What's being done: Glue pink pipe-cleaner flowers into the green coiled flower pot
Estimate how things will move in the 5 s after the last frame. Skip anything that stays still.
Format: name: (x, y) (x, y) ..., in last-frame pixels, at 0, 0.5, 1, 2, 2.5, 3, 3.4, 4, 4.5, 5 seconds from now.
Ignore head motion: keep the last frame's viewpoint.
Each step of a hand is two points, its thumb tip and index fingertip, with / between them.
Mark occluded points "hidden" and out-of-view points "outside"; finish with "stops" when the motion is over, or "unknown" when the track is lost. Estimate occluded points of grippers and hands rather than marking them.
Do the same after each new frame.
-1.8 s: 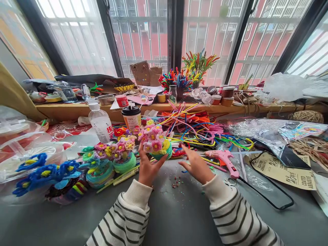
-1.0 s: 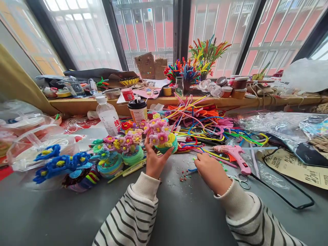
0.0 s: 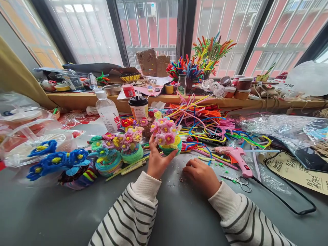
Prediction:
green coiled pot with pink flowers: (167, 136) (179, 144) (186, 148) stops
left hand: (176, 151)/(153, 134) (184, 160)/(168, 135) (189, 169)/(175, 137) stops
right hand: (186, 169)/(184, 171) (205, 156)/(203, 155) (202, 157)/(200, 156) (204, 159)/(199, 154) (203, 159)/(200, 156) (203, 160)/(201, 158) (204, 159)/(200, 156) (204, 160)/(199, 157) (205, 161)/(197, 155) (205, 160)/(200, 156)

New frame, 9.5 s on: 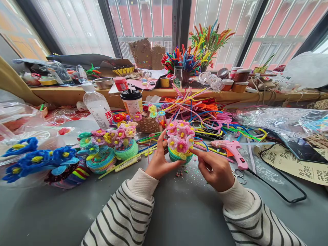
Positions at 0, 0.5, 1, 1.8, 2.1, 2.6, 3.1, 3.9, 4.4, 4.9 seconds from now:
green coiled pot with pink flowers: (180, 142) (180, 142) (177, 141) (180, 139) (175, 135) (167, 129) (166, 129) (174, 134) (180, 139) (181, 139)
pink hot glue gun: (233, 150) (233, 150) (233, 150) (233, 150) (233, 150) (231, 147) (229, 145) (228, 136) (222, 138) (222, 138)
left hand: (183, 162)/(165, 130) (184, 162)/(165, 130) (180, 162)/(164, 128) (183, 164)/(180, 142) (175, 154)/(171, 136) (169, 144)/(165, 131) (169, 144)/(166, 132) (175, 151)/(171, 138) (180, 158)/(174, 142) (180, 159)/(175, 142)
right hand: (201, 160)/(190, 150) (201, 160)/(190, 150) (192, 162)/(195, 141) (180, 163)/(190, 147) (201, 152)/(200, 147) (227, 150)/(237, 148) (233, 147)/(233, 146) (224, 145)/(232, 140) (217, 147)/(225, 141) (218, 149)/(224, 142)

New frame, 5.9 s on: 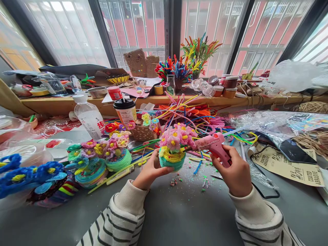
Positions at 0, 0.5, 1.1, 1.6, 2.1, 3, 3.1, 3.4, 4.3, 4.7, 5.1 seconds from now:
green coiled pot with pink flowers: (174, 148) (175, 147) (174, 148) (174, 147) (172, 145) (155, 137) (156, 137) (157, 138) (160, 139) (160, 139) (164, 142)
pink hot glue gun: (215, 144) (215, 144) (215, 144) (216, 144) (215, 144) (205, 155) stops
left hand: (172, 168)/(168, 149) (173, 168)/(169, 150) (175, 168)/(168, 149) (174, 166)/(167, 149) (172, 165)/(166, 147) (153, 154)/(156, 143) (153, 155)/(157, 143) (156, 155)/(158, 142) (158, 157)/(159, 141) (158, 156)/(159, 139) (161, 161)/(163, 141)
right hand: (212, 155)/(219, 148) (212, 155)/(219, 148) (211, 155)/(220, 147) (212, 155)/(222, 147) (211, 155)/(222, 146) (204, 160)/(210, 154) (203, 159)/(209, 152) (181, 180)/(178, 180) (180, 182)/(177, 182) (180, 180)/(178, 181) (190, 167)/(186, 165)

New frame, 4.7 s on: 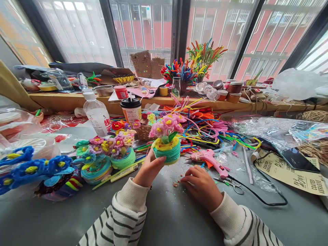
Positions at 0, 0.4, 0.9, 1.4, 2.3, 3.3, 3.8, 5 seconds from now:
green coiled pot with pink flowers: (167, 139) (170, 143) (178, 148) (180, 150) (179, 150) (179, 150) (179, 150) (168, 143)
left hand: (165, 156)/(165, 140) (168, 160)/(169, 141) (174, 168)/(175, 147) (176, 171)/(175, 150) (175, 171)/(175, 151) (175, 171)/(174, 150) (175, 171)/(175, 150) (179, 162)/(161, 144)
right hand: (183, 181)/(181, 182) (195, 168)/(191, 166) (197, 157)/(193, 154) (194, 158)/(190, 154) (197, 165)/(190, 154) (196, 165)/(189, 154) (196, 166)/(190, 154) (167, 174)/(176, 149)

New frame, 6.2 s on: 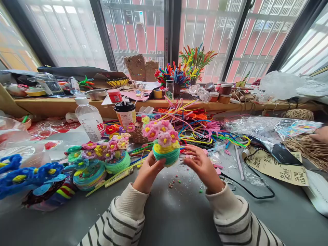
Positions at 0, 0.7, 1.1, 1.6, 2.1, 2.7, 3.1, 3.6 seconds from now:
green coiled pot with pink flowers: (163, 143) (156, 141) (156, 142) (160, 145) stops
pink hot glue gun: (207, 157) (200, 157) (203, 153) (206, 148) (200, 146) (198, 147) (198, 147) (196, 148)
left hand: (166, 158)/(164, 150) (161, 154)/(153, 148) (161, 154)/(153, 149) (167, 158)/(159, 151) (170, 160)/(160, 152) (171, 161)/(161, 152) (169, 160)/(158, 154) (169, 160)/(156, 155)
right hand: (187, 159)/(186, 149) (204, 161)/(206, 160) (211, 157)/(208, 154) (203, 157)/(207, 154) (199, 156)/(204, 148) (197, 157)/(202, 148) (193, 160)/(202, 152) (189, 160)/(200, 152)

